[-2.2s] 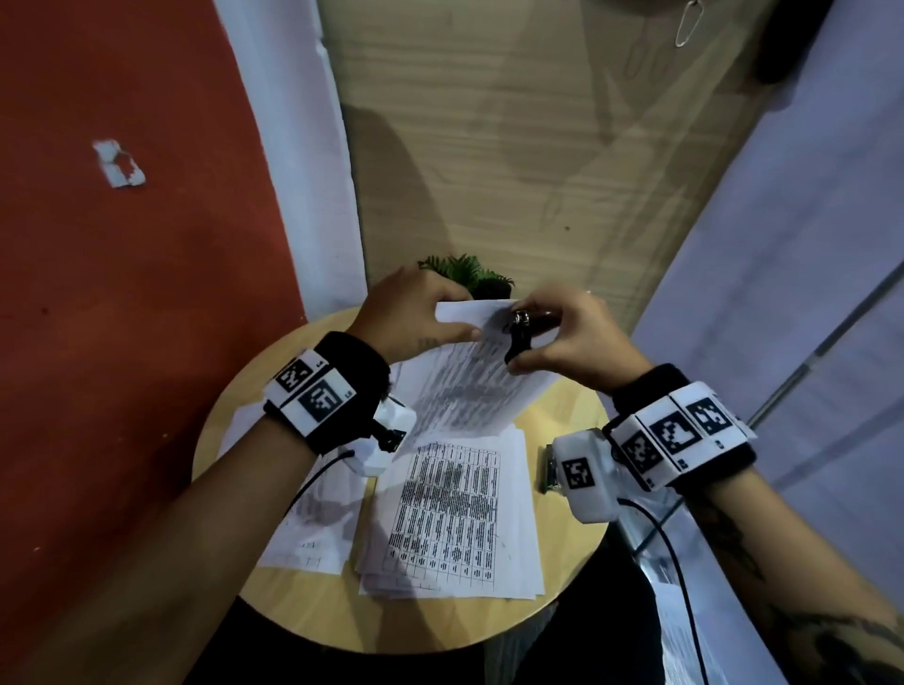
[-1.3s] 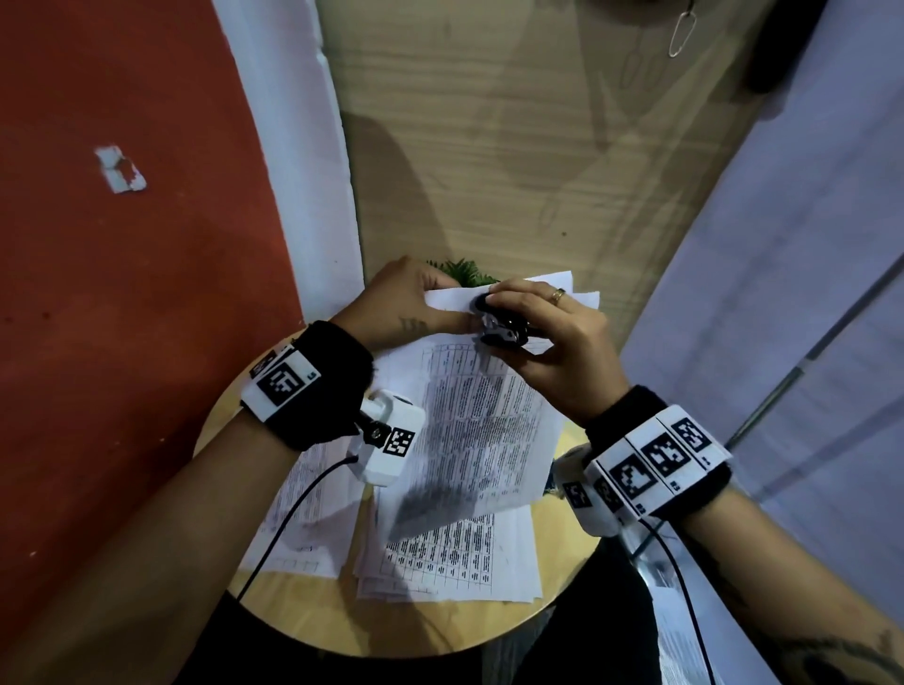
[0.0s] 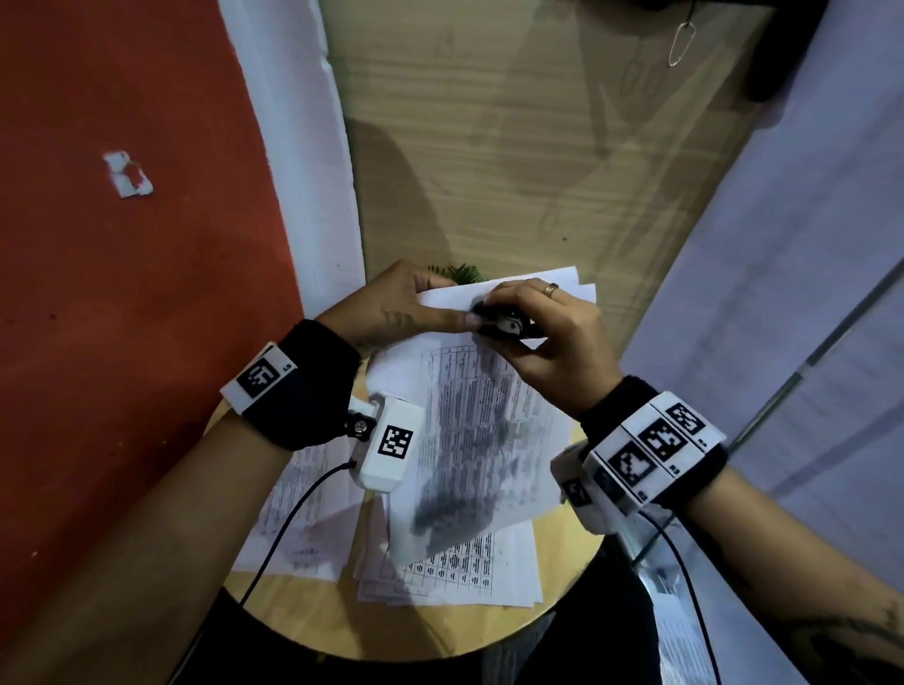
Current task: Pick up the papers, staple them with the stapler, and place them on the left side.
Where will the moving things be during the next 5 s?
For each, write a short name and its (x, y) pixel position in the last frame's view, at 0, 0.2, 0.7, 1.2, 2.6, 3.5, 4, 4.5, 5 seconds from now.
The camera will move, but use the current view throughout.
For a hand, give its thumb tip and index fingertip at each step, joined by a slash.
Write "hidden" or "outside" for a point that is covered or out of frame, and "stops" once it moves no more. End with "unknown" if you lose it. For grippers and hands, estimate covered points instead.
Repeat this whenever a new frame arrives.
small black stapler: (506, 322) (510, 320) (504, 324) (525, 361) (488, 494) (487, 515) (486, 518) (486, 515) (526, 427)
set of printed papers: (477, 410) (479, 404) (479, 386) (453, 378) (291, 470) (268, 470) stops
set of printed papers: (455, 565) (455, 565) (455, 565) (455, 565) (455, 565) (455, 565) (472, 429) (465, 448) (479, 382)
left hand: (479, 321)/(477, 315) (476, 312)/(482, 303) (480, 303)/(453, 305) (447, 296)/(432, 292) (255, 447)/(241, 437) (429, 470)/(398, 431) (434, 468)/(400, 427) (418, 487)/(394, 482) (420, 442)/(413, 431)
right hand: (481, 330)/(484, 303) (477, 329)/(489, 299) (490, 329)/(501, 314) (500, 378)/(511, 354) (465, 504)/(481, 497) (470, 511)/(479, 515) (474, 513)/(484, 514) (470, 510)/(479, 513) (511, 433)/(520, 421)

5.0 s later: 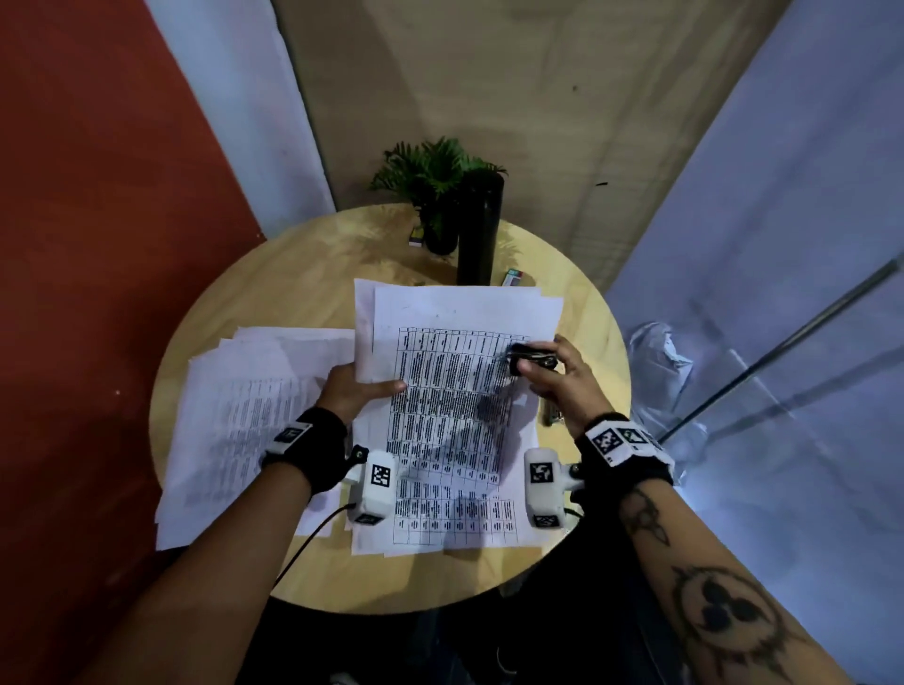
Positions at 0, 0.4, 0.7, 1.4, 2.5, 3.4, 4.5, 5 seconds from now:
small black stapler: (531, 357) (547, 342) (555, 326) (596, 236) (434, 240) (431, 247) (479, 276) (500, 278)
set of printed papers: (452, 388) (450, 363) (445, 346) (449, 334) (436, 351) (419, 385) (428, 327) (437, 331)
left hand: (403, 382)/(393, 367) (372, 339)/(373, 323) (364, 300)/(364, 282) (394, 230)/(375, 207) (421, 208)/(392, 168) (401, 221)/(402, 191) (372, 181)/(357, 168) (386, 196)/(374, 174)
right hand: (512, 366)/(522, 350) (553, 357)/(541, 322) (561, 352)/(545, 305) (534, 250)/(593, 195) (415, 262)/(412, 190) (409, 261)/(409, 208) (435, 285)/(462, 251) (467, 298)/(484, 261)

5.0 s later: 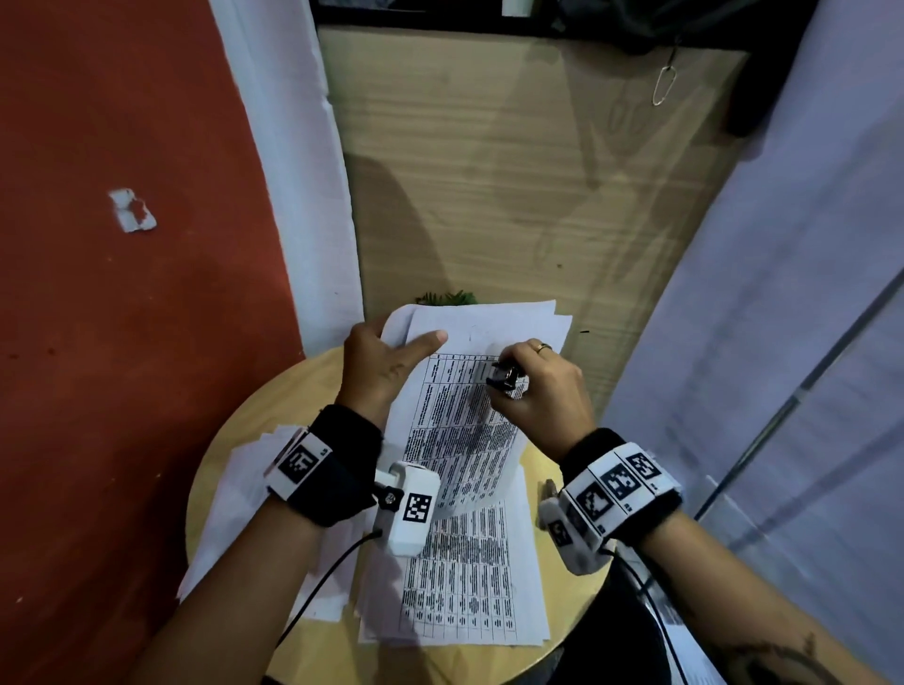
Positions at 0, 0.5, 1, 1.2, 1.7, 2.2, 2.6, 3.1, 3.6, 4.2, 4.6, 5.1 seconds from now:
small black stapler: (507, 379) (515, 355) (506, 349) (508, 354) (502, 340) (494, 345) (492, 346) (493, 348) (507, 346) (551, 342) (486, 383) (492, 387)
set of printed papers: (466, 410) (454, 401) (472, 421) (467, 425) (467, 428) (472, 445) (465, 451) (463, 456) (470, 462) (451, 429) (458, 434) (453, 427)
left hand: (451, 326)/(440, 315) (422, 329)/(418, 322) (484, 342)/(465, 313) (479, 343)/(463, 339) (486, 332)/(476, 329) (491, 337)/(477, 333) (486, 345)/(476, 338) (478, 333)/(477, 330) (481, 341)/(478, 343) (461, 337)/(453, 346) (472, 341)/(452, 350) (472, 346)/(464, 343)
right hand: (486, 389)/(498, 369) (497, 383)/(496, 338) (489, 376)/(489, 331) (488, 383)/(490, 337) (482, 355)/(486, 313) (482, 353)/(479, 320) (482, 352)/(481, 323) (479, 356)/(477, 324) (481, 355)/(492, 327) (544, 338)/(549, 323) (470, 339)/(472, 353) (468, 350)/(474, 365)

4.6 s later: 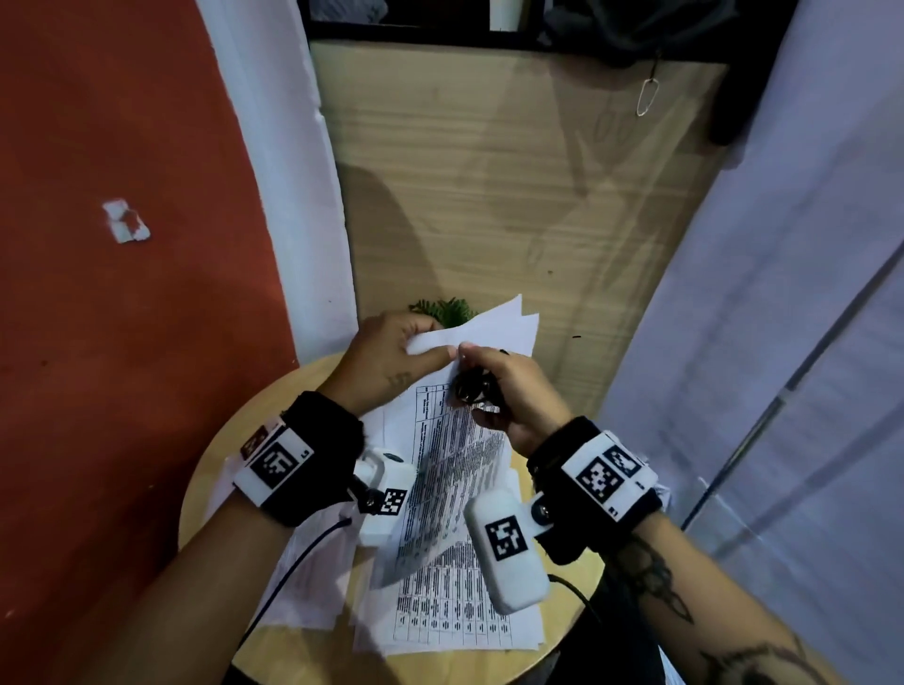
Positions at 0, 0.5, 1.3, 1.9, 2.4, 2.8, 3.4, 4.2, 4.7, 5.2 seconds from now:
small black stapler: (476, 387) (481, 391) (488, 372) (507, 425) (528, 413) (523, 386) hidden hidden hidden hidden
set of printed papers: (449, 438) (444, 431) (457, 446) (446, 433) (425, 432) (416, 404) (276, 481) (281, 520) stops
set of printed papers: (449, 593) (449, 593) (449, 593) (449, 593) (449, 593) (449, 593) (449, 593) (449, 593) (455, 562) (450, 561)
left hand: (462, 346)/(442, 355) (462, 351)/(455, 348) (467, 352)/(453, 366) (449, 344)/(438, 353) (434, 338)/(428, 342) (352, 334)/(313, 286) (226, 472)/(213, 466) (418, 508)/(396, 476) (425, 491)/(394, 487) (398, 490)/(387, 494)
right hand: (460, 344)/(462, 357) (458, 355)/(464, 370) (469, 363)/(473, 364) (493, 421)/(495, 425) (492, 405)/(506, 372) (495, 377)/(499, 374) (479, 526)/(481, 531) (489, 572)/(484, 568) (486, 577)/(474, 557) (486, 574)/(475, 554)

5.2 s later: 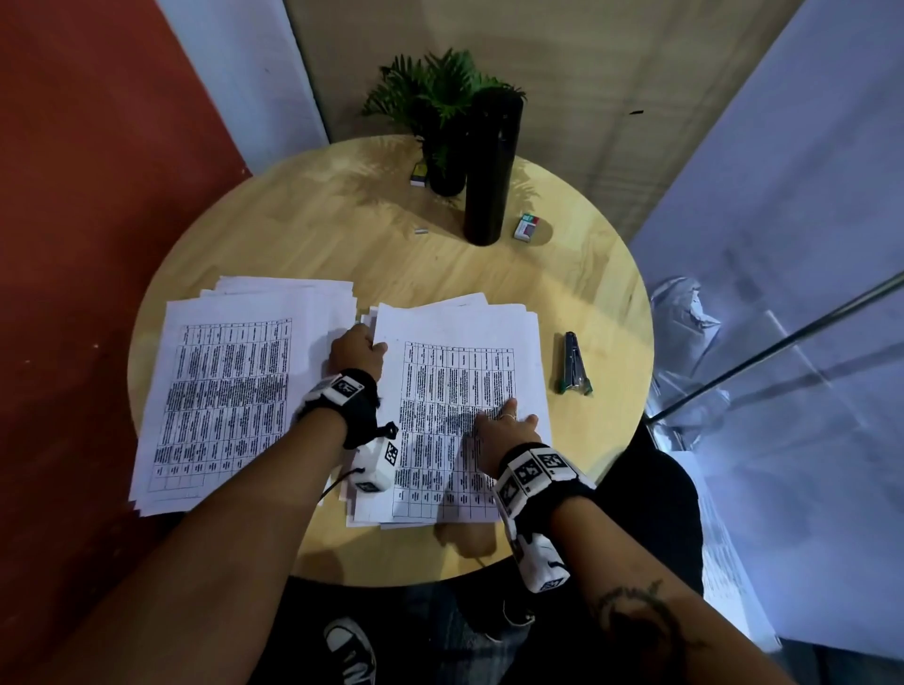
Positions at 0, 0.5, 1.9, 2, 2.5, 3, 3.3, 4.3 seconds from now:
small black stapler: hidden hidden (583, 125) (703, 28) (533, 155) outside hidden (367, 14)
set of printed papers: (455, 412) (457, 412) (426, 260) (416, 256) (389, 315) (411, 308) (426, 324) (410, 336)
left hand: (385, 347)/(373, 352) (410, 351)/(397, 357) (334, 173)/(336, 146) (324, 143)/(310, 130) (295, 88)/(293, 78) outside outside outside
right hand: (493, 444)/(481, 417) (495, 446)/(484, 415) (522, 99)/(526, 96) outside/(608, 23) (425, 238)/(496, 108) unknown

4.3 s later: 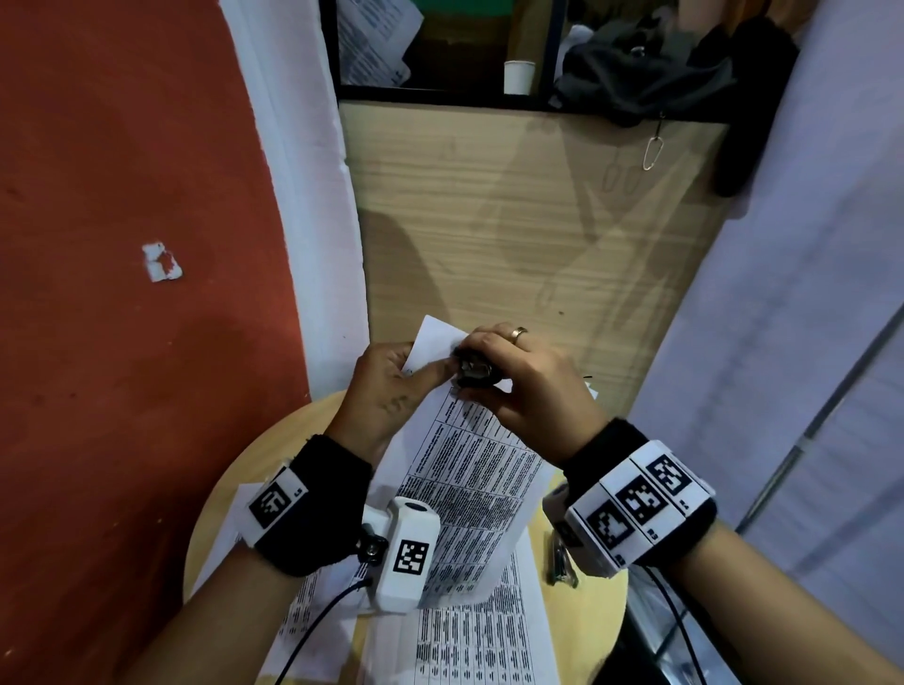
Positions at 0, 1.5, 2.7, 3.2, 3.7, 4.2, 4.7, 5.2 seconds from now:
small black stapler: (476, 367) (502, 374) (499, 379) (501, 368) (495, 370) stops
set of printed papers: (466, 466) (461, 431) (468, 428) (471, 452) (486, 460) (483, 478) stops
left hand: (469, 353)/(466, 356) (449, 339)/(450, 343) (477, 367)/(456, 361) (463, 358)/(452, 339) (479, 360)/(468, 342) (475, 362)/(468, 353) (481, 363)/(468, 352) (466, 368)/(454, 347)
right hand: (457, 389)/(461, 350) (477, 378)/(492, 361) (473, 413)/(476, 369) (474, 393)/(481, 345) (473, 392)/(477, 347) (476, 387)/(479, 351) (473, 385)/(477, 357) (467, 390)/(473, 350)

